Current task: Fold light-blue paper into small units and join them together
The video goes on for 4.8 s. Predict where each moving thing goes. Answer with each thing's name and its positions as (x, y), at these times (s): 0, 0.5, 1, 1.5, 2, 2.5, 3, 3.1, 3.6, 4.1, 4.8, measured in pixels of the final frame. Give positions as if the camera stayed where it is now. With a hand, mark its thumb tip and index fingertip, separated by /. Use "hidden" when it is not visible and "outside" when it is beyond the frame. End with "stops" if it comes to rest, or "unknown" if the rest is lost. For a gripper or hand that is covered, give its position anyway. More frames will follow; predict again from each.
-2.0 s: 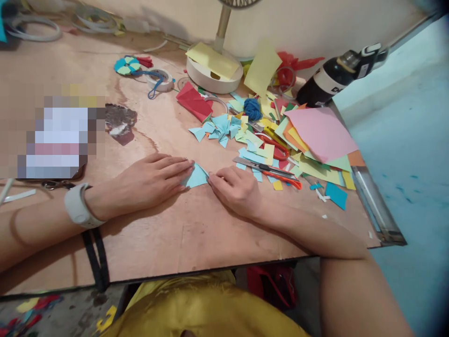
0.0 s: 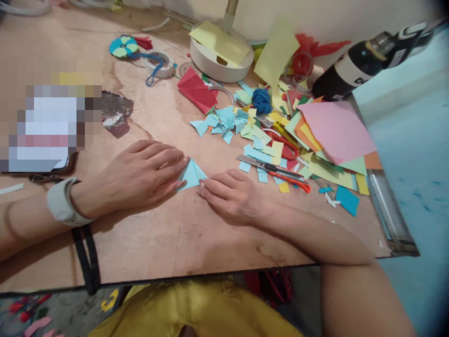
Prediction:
left hand: (180, 181)/(192, 166) (197, 195)/(207, 164) (196, 191)/(205, 164) (193, 188)/(205, 163) (193, 189)/(203, 163) (181, 174)/(189, 142) (182, 189)/(199, 172) (182, 189)/(200, 173) (184, 190)/(200, 172) (183, 189)/(199, 173) (186, 191)/(192, 175)
right hand: (203, 195)/(202, 194) (205, 194)/(205, 196) (205, 193)/(204, 195) (206, 194)/(201, 193) (205, 194)/(201, 193) (205, 192)/(201, 193) (205, 192)/(202, 192) (206, 193)/(201, 193) (208, 190)/(201, 178) (212, 191)/(202, 183) (215, 173)/(208, 167)

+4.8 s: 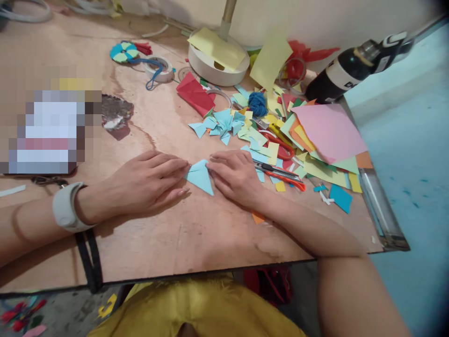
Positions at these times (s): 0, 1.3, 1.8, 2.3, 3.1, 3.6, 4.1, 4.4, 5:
light-blue folded paper: (200, 176) (207, 170) (207, 170) (206, 170) (207, 169) (208, 169) (209, 169) (210, 169) (203, 176)
left hand: (185, 191)/(191, 175) (194, 233)/(208, 182) (197, 232)/(209, 180) (194, 229)/(208, 188) (194, 234)/(211, 185) (193, 236)/(211, 185) (193, 233)/(213, 184) (192, 233)/(212, 185) (192, 203)/(190, 145)
right hand: (214, 173)/(207, 167) (215, 173)/(218, 172) (207, 165)/(215, 167) (209, 166)/(215, 168) (208, 166)/(215, 169) (213, 164)/(212, 146) (216, 168)/(208, 143) (225, 163)/(213, 149) (214, 178)/(216, 175)

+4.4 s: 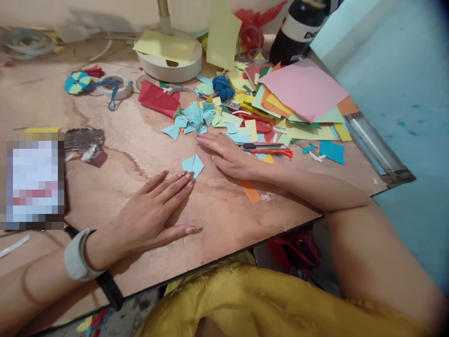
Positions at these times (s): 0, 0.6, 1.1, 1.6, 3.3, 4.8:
light-blue folded paper: (193, 167) (185, 175) (184, 193) (188, 200) (188, 180) (183, 176)
left hand: (194, 230)/(199, 182) (181, 204)/(158, 151) (169, 197)/(177, 197) (168, 199)/(186, 192) (183, 208)/(195, 177) (180, 207)/(190, 189)
right hand: (208, 156)/(192, 147) (195, 174)/(197, 171) (197, 193)/(189, 197) (197, 198)/(191, 197) outside/(245, 322) (189, 178)/(193, 178)

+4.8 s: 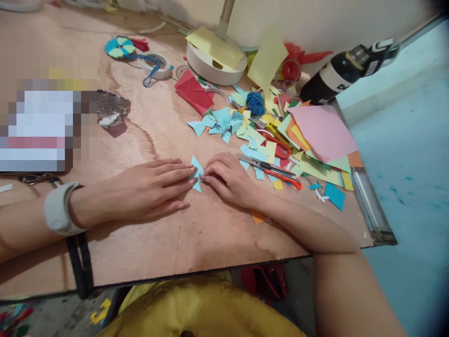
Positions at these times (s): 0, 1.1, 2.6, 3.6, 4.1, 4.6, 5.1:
light-blue folded paper: (197, 173) (198, 172) (201, 175) (198, 182) (205, 179) stops
left hand: (185, 203)/(200, 188) (189, 206)/(203, 184) (184, 192)/(200, 180) (187, 211)/(196, 190) (190, 211)/(201, 187) (190, 210)/(204, 183) (191, 209)/(207, 179)
right hand: (203, 177)/(206, 179) (209, 175)/(205, 165) (206, 179)/(208, 170) (201, 176)/(207, 170) (208, 166)/(207, 168) (206, 172)/(208, 168) (214, 168)/(207, 168)

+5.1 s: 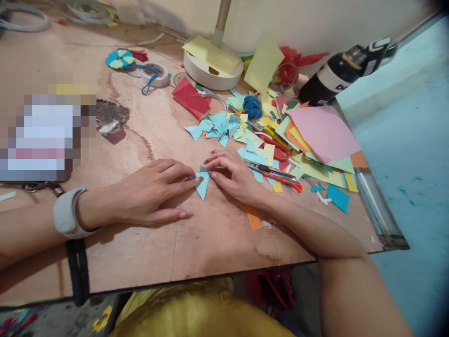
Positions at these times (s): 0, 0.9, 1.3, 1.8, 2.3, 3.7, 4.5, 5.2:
left hand: (188, 213)/(204, 184) (187, 214)/(202, 185) (189, 212)/(204, 184) (186, 211)/(204, 186) (186, 211)/(200, 187) (188, 211)/(199, 189) (185, 203)/(198, 189) (180, 179)/(196, 169)
right hand: (212, 172)/(205, 172) (211, 181)/(204, 183) (212, 187)/(204, 186) (205, 171)/(210, 171) (213, 174)/(211, 165) (195, 170)/(210, 165) (202, 180)/(209, 182) (200, 189)/(206, 182)

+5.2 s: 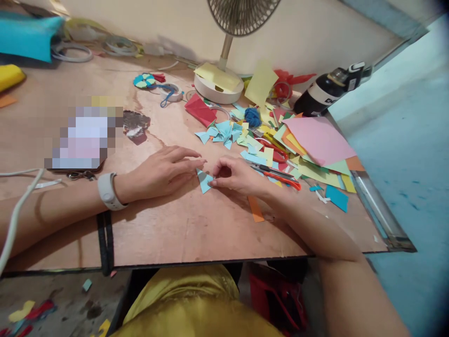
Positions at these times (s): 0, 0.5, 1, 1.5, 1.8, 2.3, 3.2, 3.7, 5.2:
light-blue folded paper: (205, 181) (205, 179) (203, 165) (204, 165) (202, 169) (203, 171) (203, 171) (204, 169) (204, 159)
left hand: (192, 173)/(205, 166) (194, 172)/(204, 160) (197, 174)/(201, 184) (200, 178)/(208, 184) (199, 184)/(200, 190) (198, 175)/(199, 176) (210, 167)/(208, 177) (211, 166)/(200, 181) (208, 158)/(212, 164)
right hand: (208, 184)/(214, 178) (208, 183)/(214, 182) (200, 175)/(207, 179) (201, 173)/(208, 151) (201, 177)/(206, 176) (195, 180)/(201, 191) (206, 180)/(197, 182) (199, 185)/(194, 182) (209, 163)/(211, 167)

